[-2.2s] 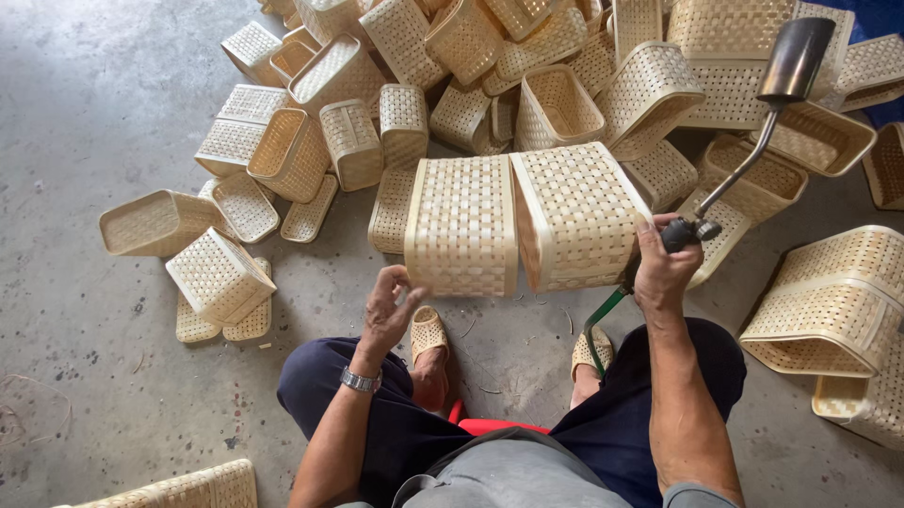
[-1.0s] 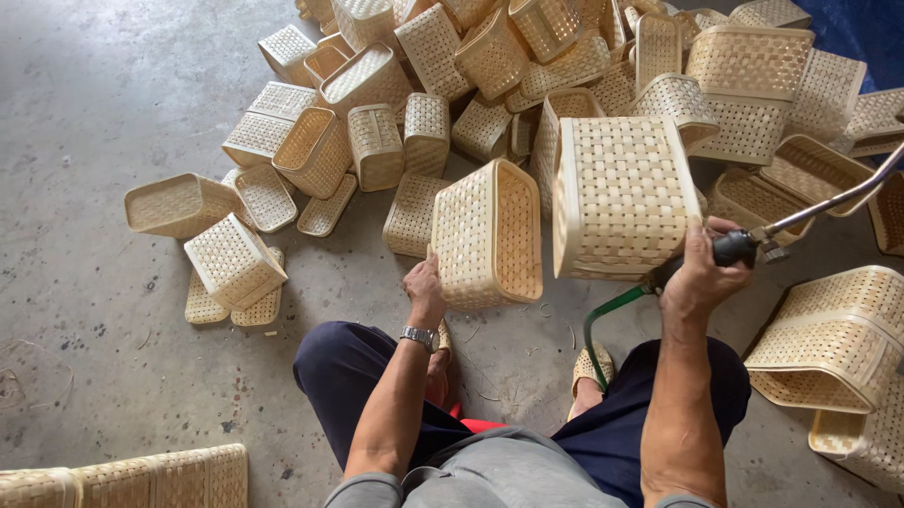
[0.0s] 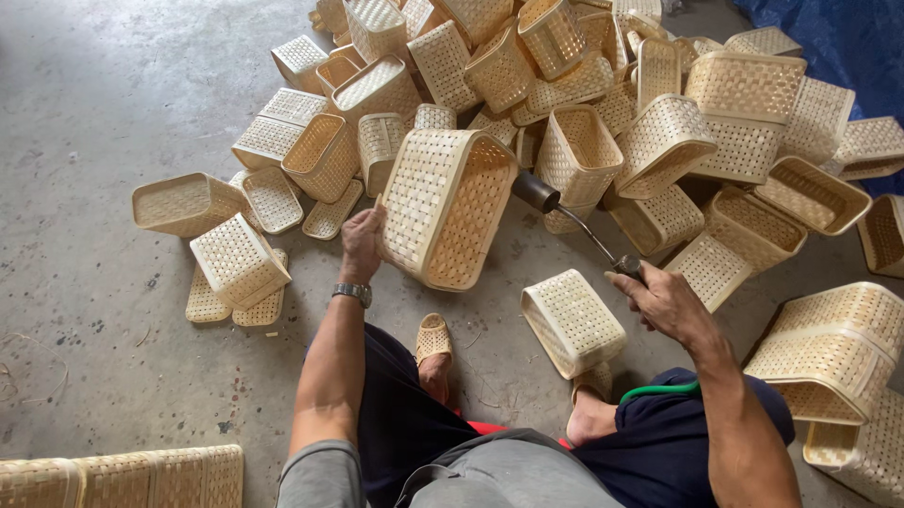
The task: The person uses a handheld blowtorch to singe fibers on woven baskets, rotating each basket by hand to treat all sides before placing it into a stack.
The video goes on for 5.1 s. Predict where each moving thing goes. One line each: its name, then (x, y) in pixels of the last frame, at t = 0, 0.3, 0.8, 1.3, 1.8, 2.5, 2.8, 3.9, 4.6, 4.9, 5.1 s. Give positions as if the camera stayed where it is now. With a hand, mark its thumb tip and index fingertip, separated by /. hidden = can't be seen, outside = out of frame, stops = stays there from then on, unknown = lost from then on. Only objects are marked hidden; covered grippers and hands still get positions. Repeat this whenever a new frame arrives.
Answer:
handheld gas blowtorch: (590, 236) (591, 231) (582, 219) (574, 222) (540, 237) (535, 264) (545, 244) (525, 250) (516, 253) (524, 222) (540, 201)
woven rectangular bamboo basket: (445, 207) (433, 208) (432, 213) (430, 208) (423, 196) (397, 167) (408, 176) (440, 190) (430, 175) (436, 183) (439, 186)
left hand: (374, 205)/(385, 215) (365, 202)/(375, 205) (369, 203)/(378, 207) (369, 201)/(377, 207) (365, 199)/(374, 207) (342, 199)/(352, 199) (347, 204)/(360, 202) (372, 198)/(379, 203) (355, 194)/(365, 197) (362, 199)/(374, 202) (365, 200)/(377, 202)
right hand: (618, 281)/(619, 285) (618, 275)/(626, 289) (611, 261)/(618, 277) (597, 266)/(608, 275) (571, 280)/(592, 282) (569, 303)/(588, 307) (577, 284)/(591, 287) (548, 274)/(576, 285) (552, 280)/(576, 301) (565, 260)/(573, 278) (573, 239)/(586, 263)

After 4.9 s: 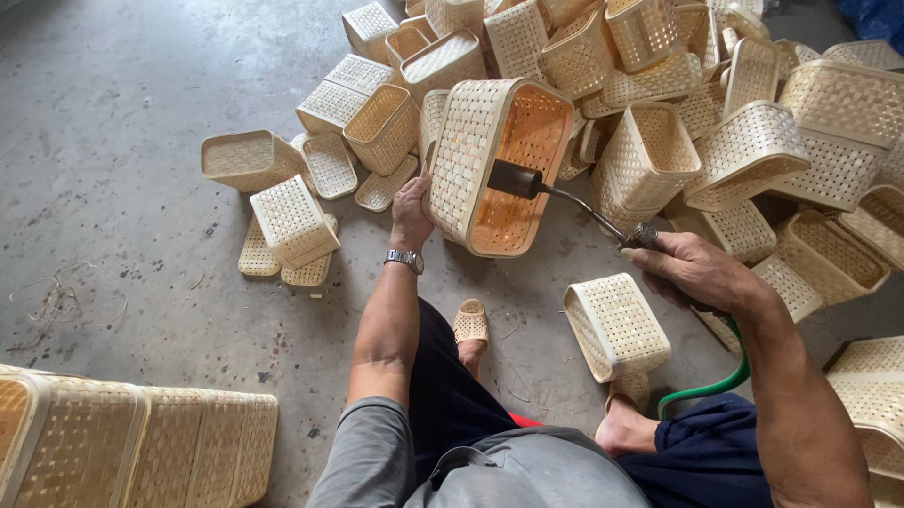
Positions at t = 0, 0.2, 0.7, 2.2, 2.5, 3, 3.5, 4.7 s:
handheld gas blowtorch: (595, 213) (615, 193) (642, 216) (637, 177) (643, 187) (638, 240) (651, 240) (631, 244)
woven rectangular bamboo basket: (499, 165) (500, 169) (483, 159) (563, 241) (538, 230) (496, 215) (482, 203) (461, 192)
left hand: (423, 173)/(434, 177) (425, 174)/(436, 177) (409, 173)/(419, 176) (595, 307)/(593, 261) (523, 231)/(518, 232) (470, 193)/(470, 192) (439, 176)/(445, 185) (407, 173)/(432, 168)
right hand: (634, 257)/(638, 277) (646, 236)/(655, 264) (668, 260)/(679, 286) (626, 239)/(636, 248) (647, 244)/(655, 254) (663, 285)/(670, 298) (680, 285)/(693, 299) (666, 293)/(656, 295)

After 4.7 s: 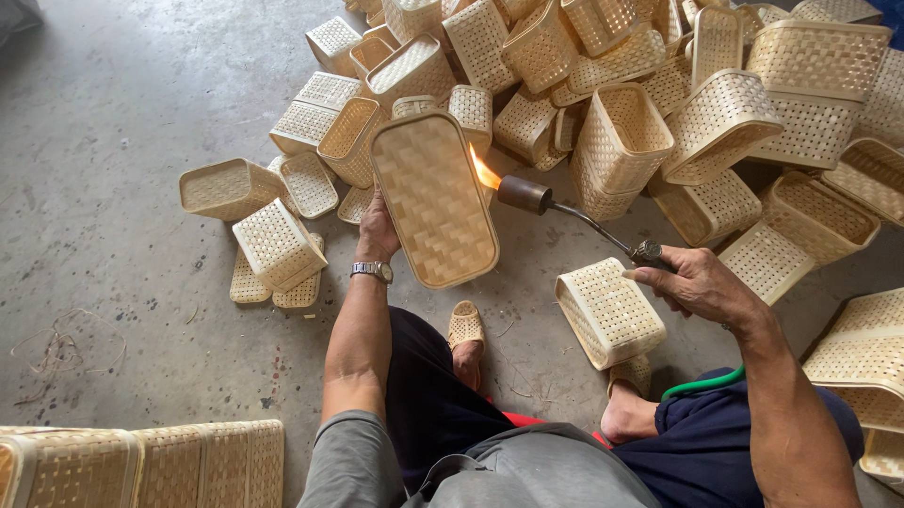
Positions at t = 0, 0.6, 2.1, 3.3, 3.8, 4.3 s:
handheld gas blowtorch: (602, 230) (593, 239) (525, 251) (604, 204) (619, 206) (595, 241)
woven rectangular bamboo basket: (434, 198) (413, 176) (400, 175) (443, 207) (432, 209) (412, 154)
left hand: (377, 185)/(402, 177) (360, 194)/(383, 182) (355, 190)/(380, 179) (397, 182)/(393, 208) (364, 183)/(389, 173) (344, 187)/(378, 166)
right hand: (640, 276)/(633, 277) (624, 286)/(617, 288) (545, 287)/(561, 287) (643, 242)/(649, 252) (659, 243)/(666, 261) (632, 275)/(634, 288)

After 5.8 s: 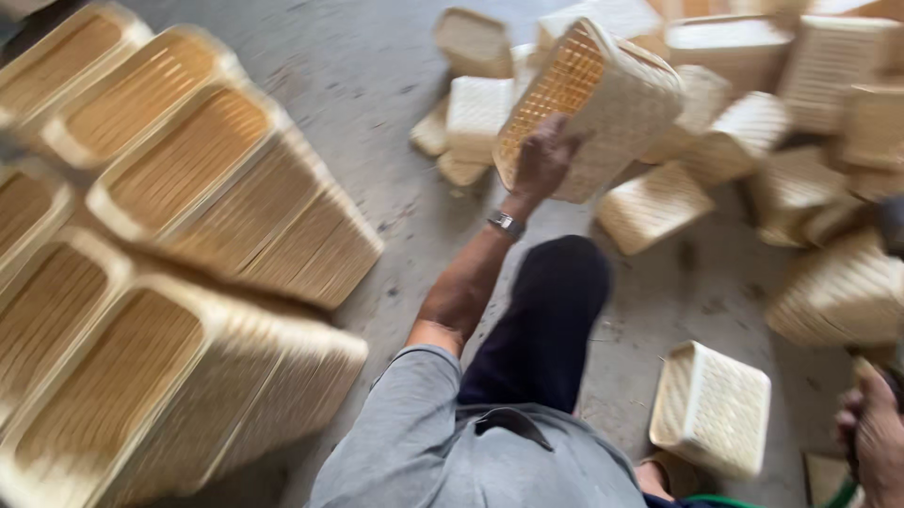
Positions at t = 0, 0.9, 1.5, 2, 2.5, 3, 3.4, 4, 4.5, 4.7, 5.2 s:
handheld gas blowtorch: (894, 332) hidden hidden outside outside outside outside outside outside outside (870, 312)
woven rectangular bamboo basket: (590, 110) (360, 255) (364, 261) (392, 274) stops
woven rectangular bamboo basket: (710, 409) (710, 409) (710, 409) (710, 409) (710, 409) (706, 393) (708, 391) (711, 319) (834, 359) (831, 364) (783, 332)
left hand: (585, 133)/(572, 124) (398, 287)/(376, 258) (383, 288)/(367, 262) (586, 210)/(585, 167) (691, 381)/(657, 379) (691, 402)/(675, 398) (681, 397)/(666, 396) (655, 309)/(656, 313) (700, 318)/(712, 328) (714, 314)/(718, 314) (711, 373)/(665, 373)
right hand: (861, 358)/(851, 372) (735, 328)/(727, 339) (778, 363)/(779, 373) (894, 408)/(901, 424) outside (900, 402)/(894, 416) (903, 402)/(896, 418) outside (890, 400)/outside (875, 397)/(901, 406) (811, 360)/(829, 369)

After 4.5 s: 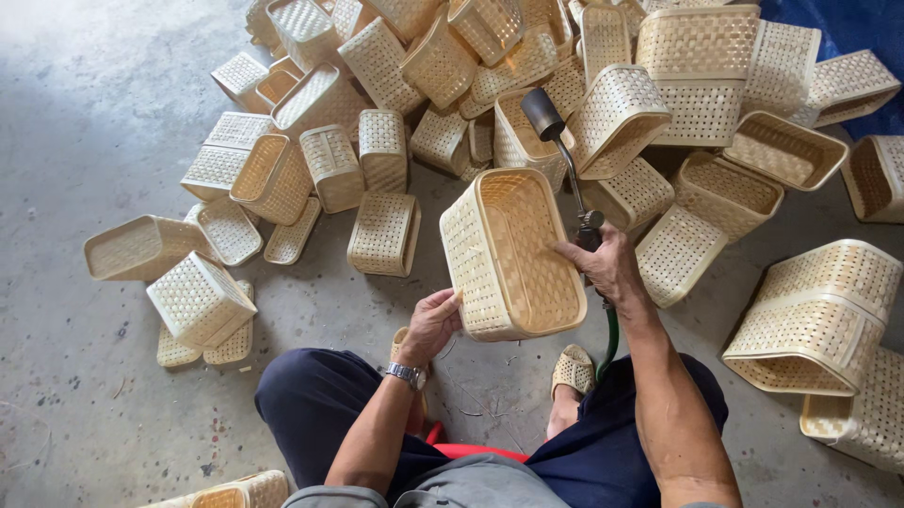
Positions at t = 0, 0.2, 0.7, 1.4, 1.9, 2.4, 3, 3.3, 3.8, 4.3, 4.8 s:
handheld gas blowtorch: (573, 179) (564, 178) (510, 198) (511, 184) (474, 238) (480, 207) (481, 194) (456, 198) (437, 223) (474, 211) (480, 213)
woven rectangular bamboo basket: (513, 254) (517, 257) (492, 256) (383, 208) (348, 180) (352, 186) (364, 195) (373, 197) (368, 200) (357, 200) (381, 205)
left hand: (453, 294)/(467, 289) (453, 286)/(462, 276) (486, 328)/(485, 341) (373, 267)/(372, 259) (377, 240)/(359, 231) (350, 243)/(334, 230) (354, 251)/(337, 229) (359, 251)/(344, 228) (352, 249)/(329, 223) (335, 251)/(287, 230) (335, 252)/(304, 227)
right hand: (555, 245)/(573, 238) (555, 246)/(569, 235) (522, 252)/(533, 246) (532, 250)/(537, 252) (508, 283)/(511, 271) (507, 252)/(513, 242) (509, 233)/(514, 224) (487, 238)/(494, 227) (472, 258)/(481, 249) (513, 252)/(521, 243) (527, 244)/(528, 245)

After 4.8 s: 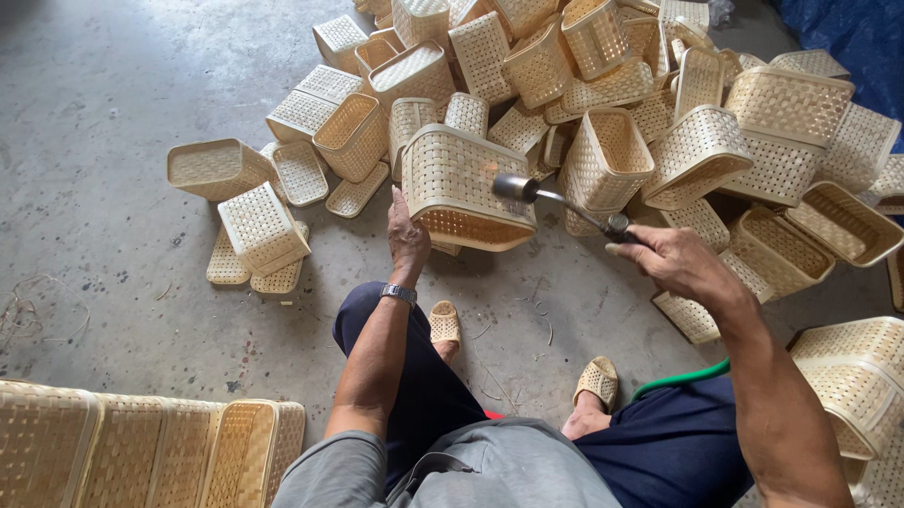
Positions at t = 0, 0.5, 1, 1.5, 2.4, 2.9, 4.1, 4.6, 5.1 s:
handheld gas blowtorch: (579, 210) (619, 194) (652, 205) (678, 220) (649, 211) (625, 215) (573, 202) (564, 189) (609, 180)
woven rectangular bamboo basket: (468, 186) (469, 189) (465, 202) (463, 209) (464, 179) (459, 167) (483, 207) (543, 272) (564, 243)
left hand: (412, 219)/(391, 188) (405, 210)/(404, 193) (404, 202)/(410, 191) (400, 200)/(410, 194) (416, 228)/(421, 218) (420, 226)/(428, 218) (433, 233)/(441, 232) (487, 225)/(471, 240) (524, 310)/(503, 307)
right hand: (621, 250)/(617, 252) (665, 233)/(662, 247) (708, 233)/(705, 253) (738, 248)/(739, 270) (709, 254)/(711, 276) (662, 266)/(655, 269) (584, 258)/(598, 247) (568, 253)/(597, 239) (603, 242)/(613, 244)

